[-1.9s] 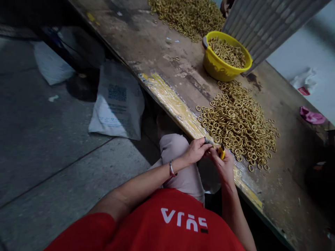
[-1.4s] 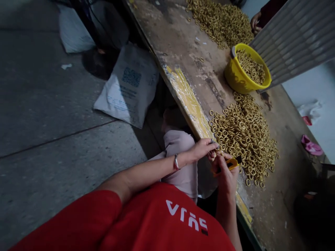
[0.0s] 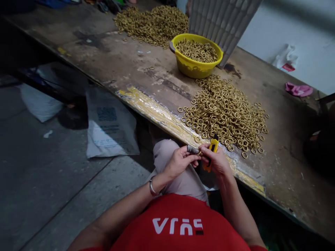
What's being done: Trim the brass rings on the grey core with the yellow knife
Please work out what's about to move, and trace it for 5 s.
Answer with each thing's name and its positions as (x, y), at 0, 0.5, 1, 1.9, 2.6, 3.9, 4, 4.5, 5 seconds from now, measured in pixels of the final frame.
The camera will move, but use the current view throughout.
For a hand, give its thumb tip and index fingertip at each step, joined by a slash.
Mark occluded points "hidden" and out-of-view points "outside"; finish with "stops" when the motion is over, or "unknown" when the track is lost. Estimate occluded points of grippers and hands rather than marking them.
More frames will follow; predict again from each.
yellow utility knife: (212, 149) (203, 159) (201, 159) (210, 151) (203, 164) (215, 141) (215, 142) (212, 150) (202, 156)
brass ring: hidden hidden hidden hidden hidden (202, 143) (202, 146) (201, 151) hidden
left hand: (200, 157)/(198, 154) (197, 154)/(195, 156) (195, 160)/(192, 164) (195, 154)/(191, 159) (199, 162)/(197, 164) (196, 153)/(194, 153) (199, 154)/(196, 154) (200, 154)/(199, 153) (197, 152)/(193, 152)
right hand: (202, 147)/(201, 149) (206, 160)/(199, 156) (206, 158)/(202, 156) (200, 155)/(201, 161) (206, 164)/(201, 163) (206, 140)/(207, 143) (205, 142)/(205, 141) (203, 145)/(202, 147) (207, 159)/(201, 155)

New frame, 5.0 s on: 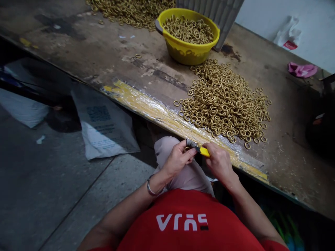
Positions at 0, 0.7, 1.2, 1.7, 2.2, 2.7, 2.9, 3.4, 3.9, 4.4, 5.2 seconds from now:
yellow utility knife: (204, 151) (199, 149) (204, 149) (213, 149) (211, 155) (203, 158) (211, 141) (197, 126) (208, 139) (201, 151) (205, 132)
handful of brass rings: hidden hidden hidden (179, 152) hidden hidden hidden (182, 160) (180, 149) (180, 149) (180, 154)
brass ring: hidden hidden (191, 151) (190, 151) (194, 157) (197, 152) (204, 171) (191, 155) hidden hidden hidden
brass ring: hidden hidden hidden hidden hidden hidden hidden hidden (195, 142) (194, 145) (194, 149)
left hand: (199, 149)/(195, 149) (192, 151)/(190, 151) (191, 154)/(186, 158) (188, 154)/(189, 148) (195, 158)/(194, 161) (195, 156)/(190, 162) (202, 172)/(197, 175) (188, 152)/(190, 154) (194, 149)/(192, 147) (193, 148)/(191, 151) (195, 155)/(191, 159)
right hand: (209, 154)/(202, 150) (205, 146)/(202, 147) (191, 151)/(191, 157) (197, 153)/(197, 148) (198, 155)/(197, 150) (205, 158)/(198, 154) (217, 148)/(212, 144) (203, 130)/(201, 129) (197, 139)/(204, 144) (203, 152)/(199, 153) (210, 135)/(208, 133)

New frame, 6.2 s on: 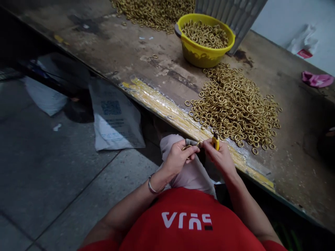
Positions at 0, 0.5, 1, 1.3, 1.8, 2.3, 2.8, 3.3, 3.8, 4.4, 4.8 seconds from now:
yellow utility knife: (216, 142) (204, 152) (206, 133) (203, 129) (211, 149) (206, 155) (207, 133) (213, 147) (210, 158) (231, 148) (220, 141)
handful of brass rings: (186, 149) (188, 150) (184, 154) (181, 153) (188, 161) (189, 155) (186, 152) (185, 159) (189, 162) (202, 179) hidden
brass ring: (200, 144) (201, 147) (196, 152) hidden hidden hidden hidden hidden hidden hidden hidden
brass ring: hidden hidden hidden hidden hidden hidden hidden (198, 150) (203, 153) (216, 177) hidden
left hand: (199, 147)/(197, 150) (201, 149)/(197, 152) (197, 155)/(193, 157) (186, 143)/(190, 146) (198, 152)/(198, 155) (202, 155)/(197, 160) (202, 154)/(196, 157) (198, 147)/(194, 150) (203, 156)/(200, 158) (214, 177)/(209, 181) (218, 176)/(217, 169)
right hand: (203, 143)/(204, 150) (205, 150)/(204, 152) (210, 136)/(208, 134) (204, 132)/(203, 132) (202, 149)/(201, 153) (209, 155)/(204, 153) (216, 137)/(213, 136) (203, 148)/(206, 155) (212, 158)/(205, 156) (232, 153)/(227, 149) (227, 146)/(222, 142)

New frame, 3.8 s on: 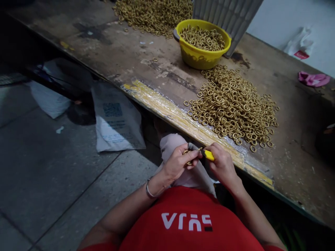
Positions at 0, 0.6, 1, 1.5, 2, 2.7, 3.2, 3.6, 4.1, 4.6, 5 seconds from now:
yellow utility knife: (208, 155) (229, 146) (219, 139) (228, 144) (215, 154) (230, 143) (224, 129) (222, 141) (209, 149) (206, 130) (213, 127)
handful of brass rings: (187, 158) (200, 174) hidden hidden hidden hidden hidden hidden hidden hidden hidden
brass ring: (200, 149) (214, 172) hidden hidden hidden hidden hidden hidden hidden hidden hidden
brass ring: hidden hidden hidden (214, 146) (212, 145) (218, 163) hidden hidden hidden hidden hidden
brass ring: hidden hidden hidden hidden hidden hidden hidden (208, 141) (206, 142) (200, 143) hidden
left hand: (201, 152)/(198, 155) (211, 172)/(207, 175) (217, 173)/(216, 166) (215, 143)/(210, 148) (214, 150)/(209, 154) (217, 167)/(210, 172) (203, 143)/(206, 149) (208, 143)/(207, 145) (206, 145)/(203, 147) (202, 145)/(198, 148) (195, 137)/(194, 137)
right hand: (210, 155)/(203, 153) (230, 150)/(225, 147) (225, 144)/(220, 140) (218, 143)/(220, 150) (218, 155)/(212, 152) (233, 146)/(227, 141) (220, 129)/(220, 131) (209, 139)/(209, 142) (213, 151)/(207, 149) (211, 132)/(208, 129) (201, 130)/(202, 134)

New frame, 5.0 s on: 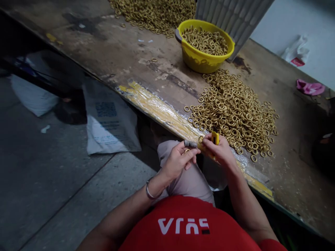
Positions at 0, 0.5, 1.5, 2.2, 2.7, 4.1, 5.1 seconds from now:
yellow utility knife: (216, 138) (215, 156) (215, 150) (228, 144) (219, 161) (205, 141) (215, 163)
handful of brass rings: (185, 151) (187, 160) (192, 169) (189, 164) (190, 163) (192, 169) (186, 165)
brass ring: (201, 139) (201, 151) (205, 165) hidden hidden hidden hidden
brass ring: hidden hidden hidden (212, 144) (203, 158) hidden hidden
left hand: (197, 150)/(195, 148) (201, 159)/(197, 155) (204, 169)/(200, 173) (198, 153)/(200, 158) (202, 163)/(200, 156) (198, 163)/(196, 159) (200, 164)/(196, 166)
right hand: (203, 140)/(204, 145) (205, 152)/(207, 155) (221, 157)/(217, 155) (216, 144)/(218, 151) (209, 156)/(211, 159) (211, 146)/(207, 144) (204, 160)/(207, 170)

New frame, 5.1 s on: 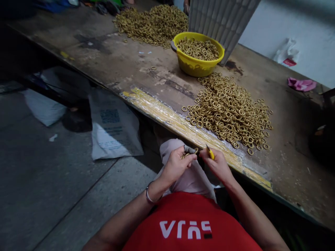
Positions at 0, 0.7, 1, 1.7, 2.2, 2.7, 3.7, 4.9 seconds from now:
yellow utility knife: (211, 153) (210, 140) (196, 127) (209, 141) (213, 155) (203, 158) (196, 126) (202, 154)
brass ring: (196, 151) (201, 157) hidden hidden hidden hidden hidden hidden
brass ring: hidden hidden hidden (196, 150) (200, 152) (198, 151) (185, 147) hidden
left hand: (197, 155)/(194, 157) (202, 162)/(197, 164) (191, 148)/(190, 148) (196, 149)/(193, 153) (202, 158)/(199, 162) (200, 154)/(195, 161) (186, 147)/(186, 149) (196, 153)/(191, 158)
right hand: (200, 151)/(204, 161) (214, 144)/(210, 142) (201, 129)/(199, 129) (196, 145)/(200, 152) (206, 154)/(201, 154) (208, 157)/(201, 155) (201, 130)/(200, 130) (205, 153)/(200, 151)

